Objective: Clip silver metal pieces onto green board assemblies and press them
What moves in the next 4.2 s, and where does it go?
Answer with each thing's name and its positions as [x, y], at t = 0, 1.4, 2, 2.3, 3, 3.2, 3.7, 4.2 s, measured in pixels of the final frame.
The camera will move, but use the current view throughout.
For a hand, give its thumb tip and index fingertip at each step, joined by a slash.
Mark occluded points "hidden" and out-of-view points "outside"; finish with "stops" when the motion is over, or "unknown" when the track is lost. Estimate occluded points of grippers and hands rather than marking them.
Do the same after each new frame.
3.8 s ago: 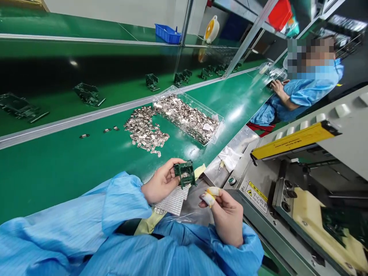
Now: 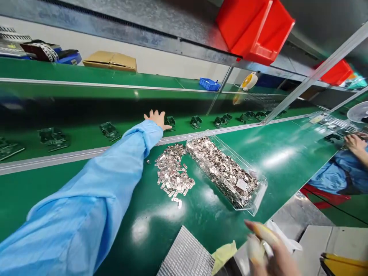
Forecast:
green board assembly: [169, 122] [179, 122] stops
green board assembly: hidden [132, 212] [137, 199] [146, 192] [171, 223] [174, 228] [177, 237] [173, 235]
small silver metal clip: hidden hidden hidden [182, 180] [179, 232] [179, 236] [180, 244] [178, 241]
left hand: [171, 128]/[164, 117] [133, 225]/[135, 203] [140, 216]/[138, 192] [152, 206]/[147, 187] [176, 247]/[170, 208] [176, 249]/[174, 216] [173, 241]/[178, 223] [171, 236]/[173, 219]
right hand: [249, 238]/[249, 222] [174, 158]/[174, 157] [180, 163]/[181, 162] [179, 175]/[186, 175] [181, 238]/[182, 238] [181, 244]/[179, 243] [181, 247]/[180, 247] [174, 246]/[179, 245]

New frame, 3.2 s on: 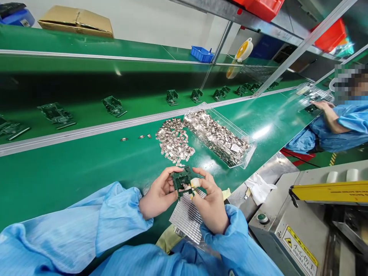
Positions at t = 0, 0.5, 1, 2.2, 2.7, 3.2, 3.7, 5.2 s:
green board assembly: [183, 181] [186, 187] [182, 187] [207, 227] [215, 190] [215, 188] [217, 195] outside
small silver metal clip: [187, 186] [189, 191] [187, 190] [212, 233] hidden hidden hidden hidden
left hand: [186, 193]/[182, 173] [183, 190]/[185, 179] [181, 188]/[181, 177] [200, 233]/[206, 213] [214, 197]/[213, 181] [217, 195]/[212, 178] [218, 204]/[215, 185] [279, 272]/[288, 244]
right hand: [190, 191]/[188, 190] [189, 193]/[189, 193] [185, 193]/[188, 192] [210, 231]/[218, 219] [205, 224]/[198, 230] [204, 229]/[202, 240] [234, 227]/[234, 227] outside/[310, 267]

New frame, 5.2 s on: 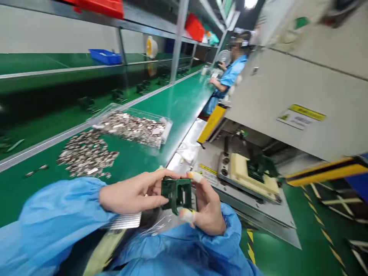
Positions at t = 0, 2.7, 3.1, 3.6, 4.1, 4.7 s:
green board assembly: hidden outside [6, 233] [16, 227] [44, 202] [110, 186]
small silver metal clip: hidden hidden hidden [43, 166] [70, 188] [117, 187]
left hand: [171, 194]/[181, 173] [19, 130]/[8, 118] [32, 242]/[4, 202] [27, 238]/[10, 206] [54, 210]/[41, 194] [110, 193]/[105, 177]

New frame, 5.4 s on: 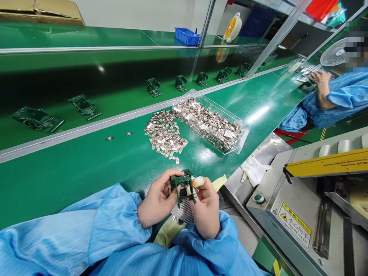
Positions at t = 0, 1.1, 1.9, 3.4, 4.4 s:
green board assembly: [183, 188] [210, 182] [208, 182] [214, 188] [316, 275]
left hand: [185, 189]/[184, 177] [210, 187]/[211, 173] [209, 187]/[209, 173] [208, 190]/[213, 178] outside/[314, 251]
right hand: [186, 188]/[191, 188] [204, 209]/[199, 217] [217, 216]/[214, 213] [212, 189]/[216, 189] outside/[348, 273]

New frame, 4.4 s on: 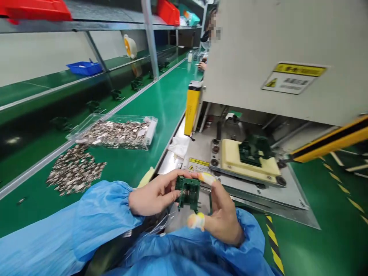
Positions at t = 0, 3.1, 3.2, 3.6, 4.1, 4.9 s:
green board assembly: [188, 192] hidden hidden hidden [245, 122] [245, 122]
white cloth: [179, 146] [170, 132] [166, 135] [143, 160] [124, 206] [204, 213]
left hand: [185, 195]/[192, 177] [14, 166]/outside [12, 167]/[0, 162] outside unknown
right hand: [188, 221]/[199, 176] [167, 129]/[168, 130] [162, 132]/[164, 133] [141, 154]/[140, 156] [106, 197]/[121, 192] [200, 218]/[200, 208]

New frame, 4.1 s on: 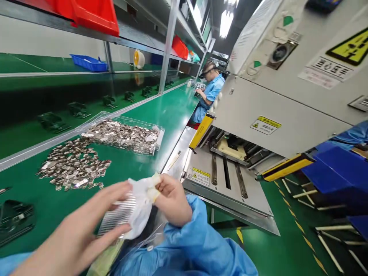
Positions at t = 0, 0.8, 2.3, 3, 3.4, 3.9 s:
green board assembly: [235, 142] [235, 142] [235, 142] [244, 166] stops
white cloth: [140, 203] [205, 217] [255, 207] [244, 181] [243, 184] [255, 185]
right hand: [144, 188]/[150, 187] [204, 217]/[204, 209] [256, 205]/[258, 200] [246, 180]/[242, 179] [244, 182]/[237, 176] [258, 180]/[251, 173]

